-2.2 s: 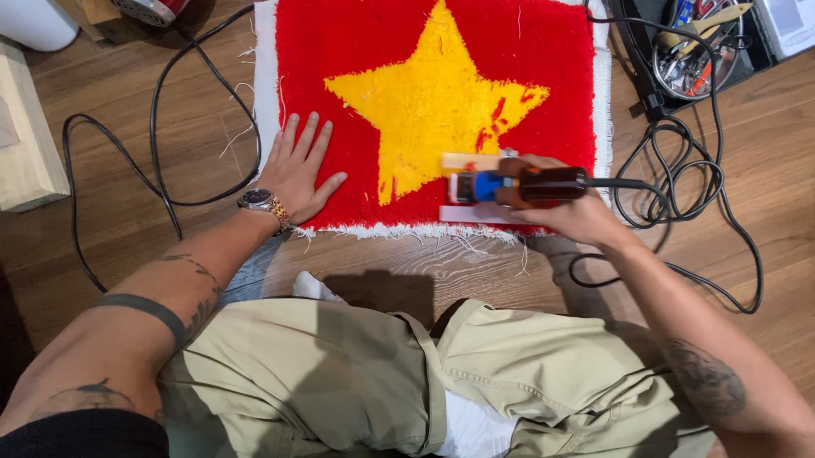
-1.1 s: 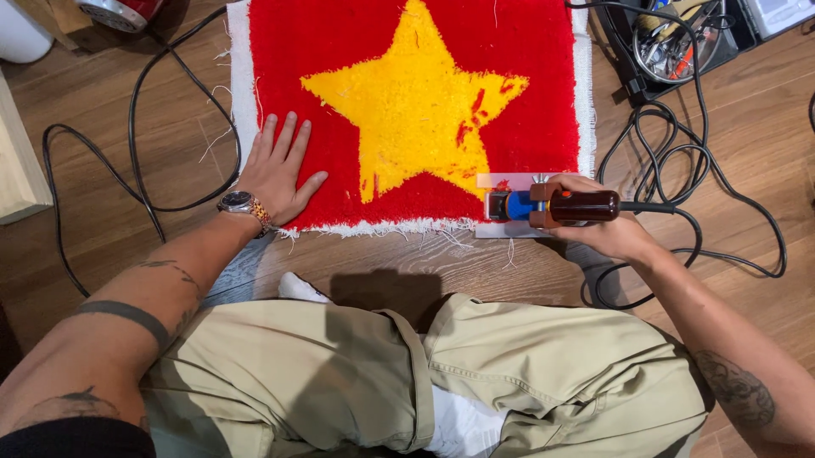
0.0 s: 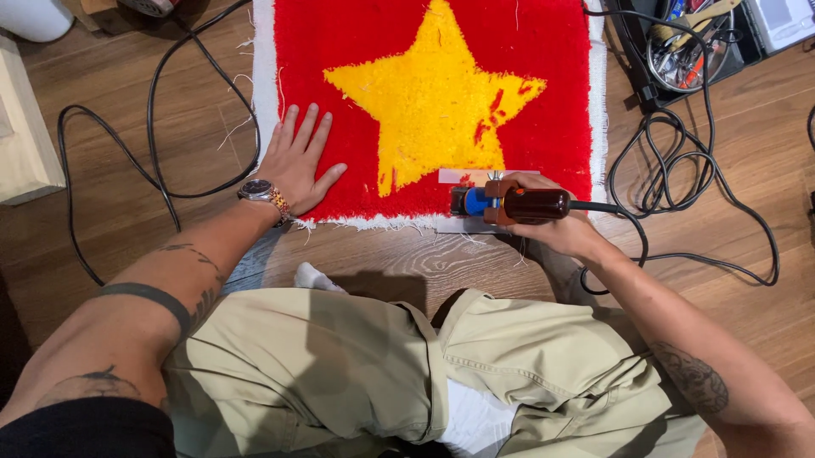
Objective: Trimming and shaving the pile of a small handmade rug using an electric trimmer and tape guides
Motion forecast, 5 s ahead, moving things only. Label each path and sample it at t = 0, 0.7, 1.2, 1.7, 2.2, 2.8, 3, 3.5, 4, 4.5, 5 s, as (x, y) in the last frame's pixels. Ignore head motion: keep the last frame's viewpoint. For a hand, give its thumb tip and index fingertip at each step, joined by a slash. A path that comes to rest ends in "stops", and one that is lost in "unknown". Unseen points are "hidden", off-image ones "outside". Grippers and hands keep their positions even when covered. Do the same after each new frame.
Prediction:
electric rug trimmer with guide: (503, 202) (460, 199) (422, 196) (390, 187) (360, 186) (334, 188) (329, 189) (299, 191) (312, 187) (451, 169) (547, 181)
left hand: (342, 165)/(328, 117) (338, 165)/(324, 118) (328, 153)/(321, 115) (295, 142)/(286, 108) (296, 141)/(287, 115) (277, 109)/(269, 132) (262, 82)/(275, 124) (244, 69)/(275, 120) (247, 78)/(251, 109) (275, 111)/(259, 97) (284, 123)/(265, 102)
right hand: (501, 229)/(502, 178) (457, 231)/(455, 176) (421, 225)/(414, 168) (385, 216)/(380, 158) (357, 213)/(353, 160) (338, 216)/(326, 176) (338, 217)/(325, 172) (302, 219)/(294, 180) (327, 215)/(313, 167) (457, 202)/(450, 149) (543, 215)/(544, 167)

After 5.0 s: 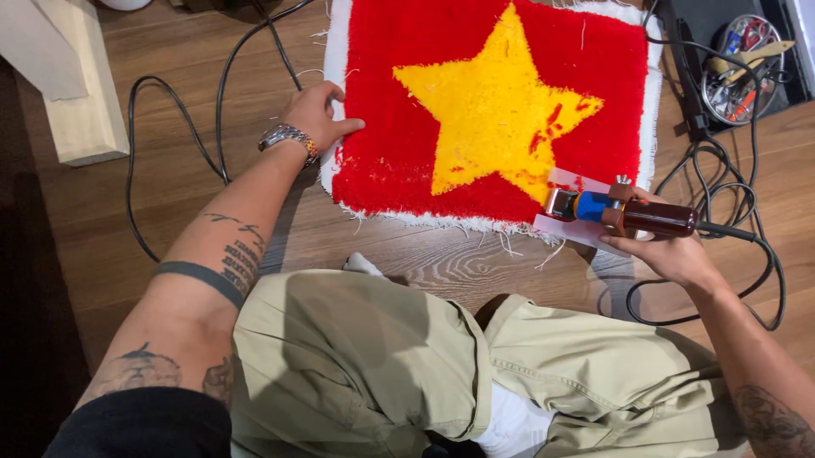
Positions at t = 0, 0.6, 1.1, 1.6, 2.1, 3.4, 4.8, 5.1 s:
electric rug trimmer with guide: (614, 211) (672, 229) (664, 226) (628, 209) (588, 196) (502, 176) (532, 197) (506, 191)
right hand: (607, 244)/(611, 197) (662, 263)/(672, 214) (656, 258)/(665, 211) (601, 239)/(624, 184) (568, 231)/(583, 175) (482, 210)/(498, 152) (527, 230)/(542, 176) (504, 228)/(517, 175)

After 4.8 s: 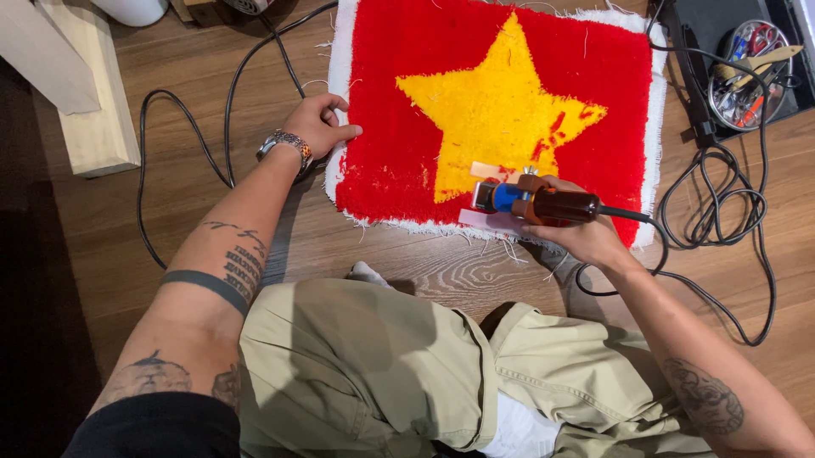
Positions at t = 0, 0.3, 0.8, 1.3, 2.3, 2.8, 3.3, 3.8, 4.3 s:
electric rug trimmer with guide: (531, 202) (505, 197) (465, 188) (433, 182) (401, 174) (370, 168) (456, 173) (543, 194) (530, 190)
left hand: (356, 134)/(346, 114) (354, 135)/(345, 114) (355, 135)/(344, 113) (354, 137)/(342, 115) (330, 148)/(329, 115) (323, 146)/(320, 115) (312, 129)/(310, 111) (379, 156)/(376, 109) (376, 146)/(374, 106)
right hand: (526, 235)/(541, 181) (503, 233)/(516, 181) (458, 222)/(472, 168) (432, 215)/(443, 161) (393, 205)/(409, 153) (337, 185)/(374, 157) (457, 207)/(465, 152) (539, 226)/(538, 176) (521, 224)/(535, 171)

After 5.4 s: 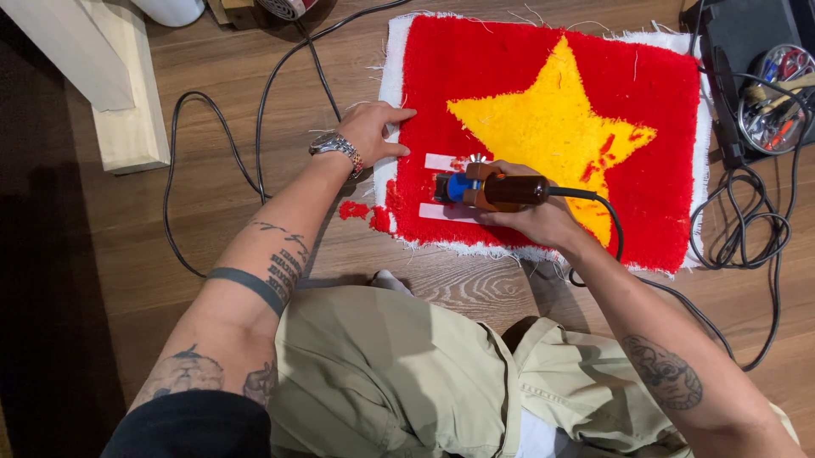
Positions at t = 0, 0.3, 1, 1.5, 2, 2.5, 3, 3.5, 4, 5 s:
electric rug trimmer with guide: (486, 190) (469, 185) (436, 183) (577, 190) (572, 186) (529, 176) (494, 170) (469, 167) (445, 164) (563, 171)
left hand: (405, 155)/(412, 114) (396, 135)/(411, 116) (380, 127)/(409, 111) (379, 125)/(410, 111) (383, 125)/(413, 111) (381, 125)/(411, 110) (380, 125)/(411, 110) (382, 123)/(413, 113) (366, 106)/(382, 84) (387, 132)/(403, 97)
right hand: (469, 223)/(481, 165) (465, 220)/(473, 162) (432, 213)/(443, 159) (578, 232)/(594, 174) (546, 223)/(567, 162) (522, 214)/(533, 157) (484, 205)/(496, 151) (466, 205)/(480, 150) (442, 198)/(451, 138) (558, 211)/(577, 156)

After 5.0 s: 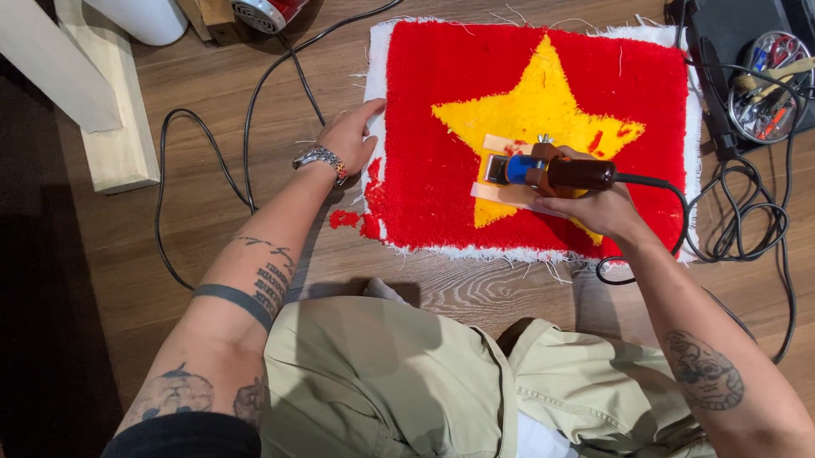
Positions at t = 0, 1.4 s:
electric rug trimmer with guide: (544, 172) (458, 153)
right hand: (541, 212)/(558, 156) (458, 188)/(467, 138)

